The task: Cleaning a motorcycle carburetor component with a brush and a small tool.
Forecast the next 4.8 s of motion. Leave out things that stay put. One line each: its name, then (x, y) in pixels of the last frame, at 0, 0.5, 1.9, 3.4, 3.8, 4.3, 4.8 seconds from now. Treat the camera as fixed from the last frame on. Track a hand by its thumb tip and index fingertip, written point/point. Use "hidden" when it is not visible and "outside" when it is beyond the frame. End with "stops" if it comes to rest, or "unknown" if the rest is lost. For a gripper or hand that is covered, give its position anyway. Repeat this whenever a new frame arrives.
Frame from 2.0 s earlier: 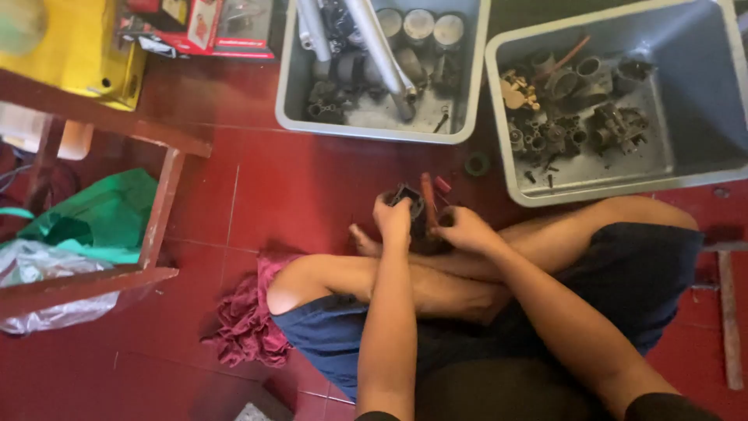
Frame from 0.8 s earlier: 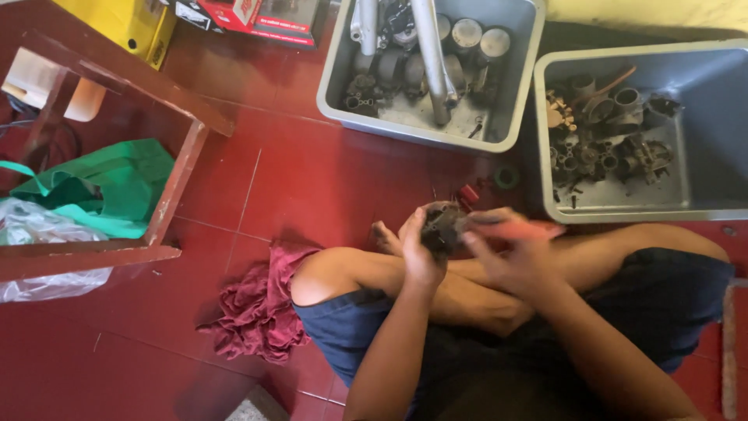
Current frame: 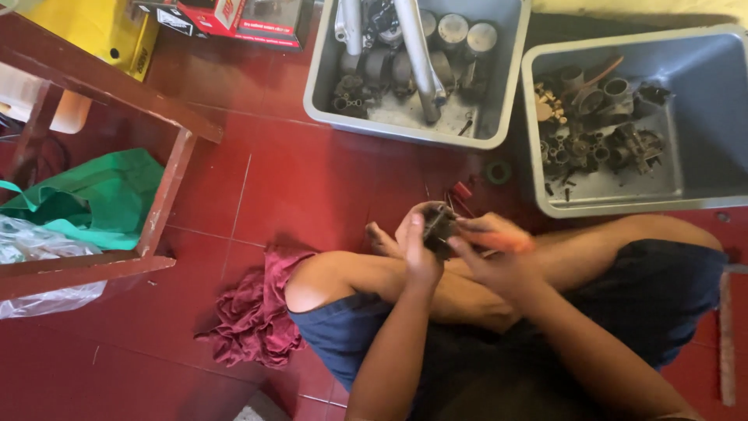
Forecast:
dark metal carburetor float bowl: (438, 230) (438, 232) (428, 230) (424, 233) (420, 233) (428, 238) (427, 231)
paintbrush with orange-red handle: (482, 237) (487, 237) (481, 245) (484, 243) (521, 241) (485, 251) (473, 250)
left hand: (414, 215)/(439, 205) (410, 213)/(436, 205) (396, 216)/(414, 201) (392, 218)/(418, 204) (375, 214)/(407, 201) (398, 220)/(420, 206) (403, 218)/(416, 205)
right hand: (453, 243)/(456, 235) (456, 245)/(458, 235) (455, 245)/(451, 234) (454, 250)/(454, 237) (489, 247)/(489, 238) (451, 253)/(456, 244) (436, 251)/(446, 240)

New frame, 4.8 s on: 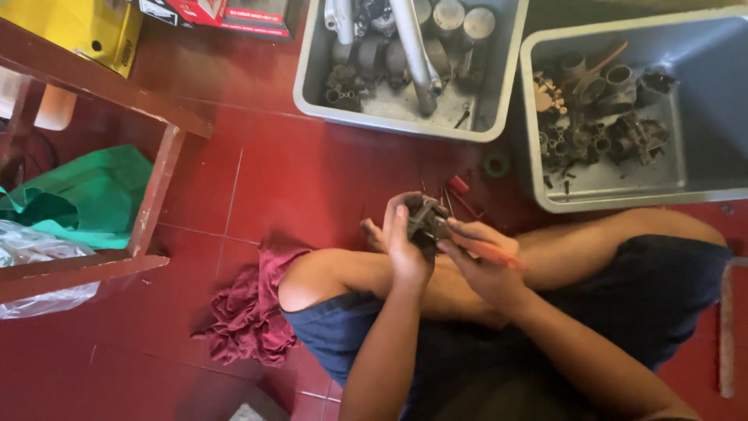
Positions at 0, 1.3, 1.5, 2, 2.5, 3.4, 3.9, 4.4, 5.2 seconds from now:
paintbrush with orange-red handle: (472, 243) (479, 241) (481, 238) (477, 238) (480, 239) (486, 236) (486, 234) (488, 236) (478, 238)
right hand: (434, 244)/(444, 232) (443, 236)/(448, 225) (446, 231)/(448, 221) (441, 240)/(447, 223) (445, 235)/(451, 231) (454, 237)/(455, 232) (455, 239)/(457, 240) (454, 238)/(456, 239) (450, 237)/(456, 221)

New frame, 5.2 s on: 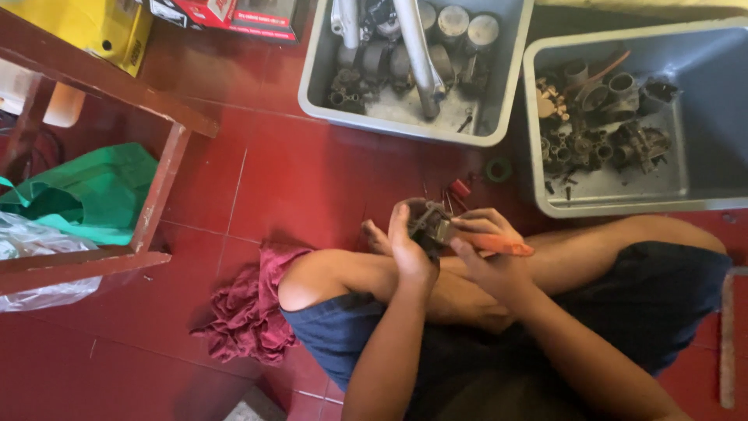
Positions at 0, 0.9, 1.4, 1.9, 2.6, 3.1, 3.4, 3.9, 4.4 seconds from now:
paintbrush with orange-red handle: (477, 239) (484, 239) (508, 236) (476, 250) (481, 254) (465, 249) (477, 241) (482, 242) (486, 244)
left hand: (402, 206)/(413, 201) (408, 201)/(423, 193) (395, 202)/(412, 188) (373, 202)/(415, 194) (394, 214)/(416, 205) (389, 218)/(408, 206) (399, 218)/(416, 202) stops
right hand: (450, 238)/(455, 222) (467, 234)/(482, 232) (498, 237)/(500, 233) (468, 260)/(466, 242) (461, 257)/(466, 251) (451, 262)/(458, 237) (451, 249)/(457, 234) (461, 245)/(463, 236) (463, 246)/(468, 238)

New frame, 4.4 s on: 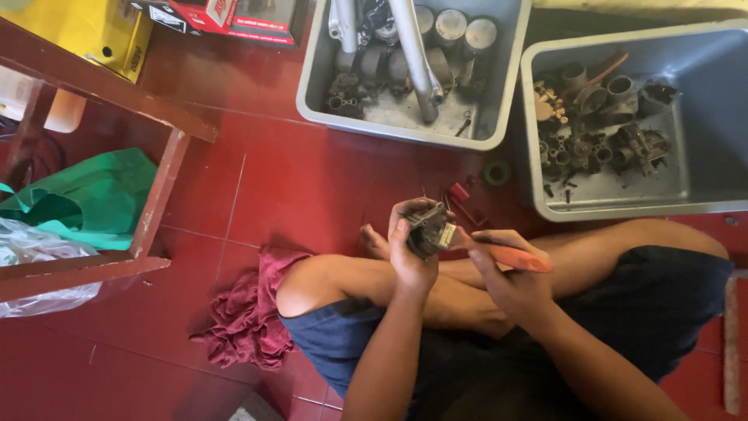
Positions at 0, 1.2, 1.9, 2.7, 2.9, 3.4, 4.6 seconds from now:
dark metal carburetor float bowl: (425, 229) (419, 229) (425, 229) (422, 228) (424, 230) (424, 230) (434, 213)
left hand: (400, 222)/(420, 205) (394, 218)/(414, 203) (396, 219)/(413, 204) (396, 216)/(417, 204) (397, 217)/(417, 204) (395, 214)/(411, 205) (453, 218)/(434, 195)
right hand: (463, 250)/(469, 243) (458, 248)/(462, 238) (477, 249)/(478, 244) (455, 255)/(463, 234) (462, 259)/(468, 240) (479, 259)/(483, 240) (470, 239)/(476, 226)

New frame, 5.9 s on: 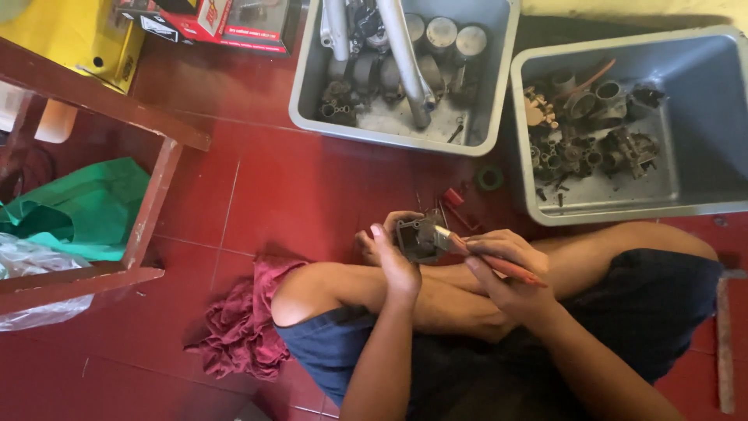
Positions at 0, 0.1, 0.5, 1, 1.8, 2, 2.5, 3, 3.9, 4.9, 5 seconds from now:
dark metal carburetor float bowl: (416, 239) (416, 238) (414, 227) (419, 225) (426, 229) (421, 231) (426, 228) (420, 226) (427, 225) stops
paintbrush with orange-red handle: (479, 256) (474, 256) (481, 255) (482, 253) (484, 251) (489, 243) (482, 251) (513, 243) (475, 239) stops
left hand: (374, 229)/(414, 220) (382, 229)/(412, 219) (384, 216)/(401, 202) (390, 228)/(404, 209) (395, 226)/(420, 214) (390, 228)/(417, 214) (395, 221)/(420, 210) (384, 215)/(410, 204) (408, 225)/(418, 216) stops
right hand: (471, 265)/(471, 247) (465, 265)/(466, 246) (459, 256)/(468, 248) (466, 253)/(474, 247) (457, 258)/(467, 241) (461, 249)/(471, 237) (462, 243)/(468, 246) (497, 244)/(504, 240) (454, 242)/(459, 234) stops

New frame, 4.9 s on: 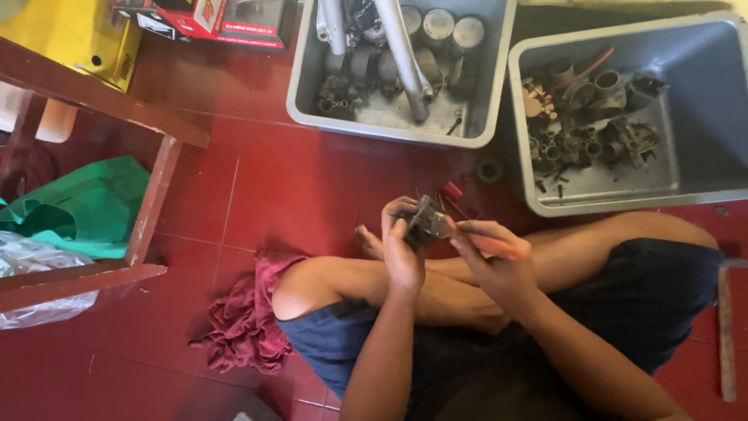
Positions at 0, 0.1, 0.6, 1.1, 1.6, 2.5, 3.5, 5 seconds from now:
left hand: (404, 219)/(412, 212) (406, 219)/(414, 212) (401, 219)/(411, 209) (391, 218)/(404, 207) (389, 215)/(401, 203) (385, 211)/(395, 202) (399, 210)/(397, 195) (416, 210)/(405, 202)
right hand: (453, 239)/(458, 233) (453, 239)/(457, 232) (462, 238)/(467, 238) (441, 238)/(445, 228) (438, 233)/(438, 226) (451, 239)/(455, 232) (444, 234)/(446, 224) (446, 243)/(453, 234)

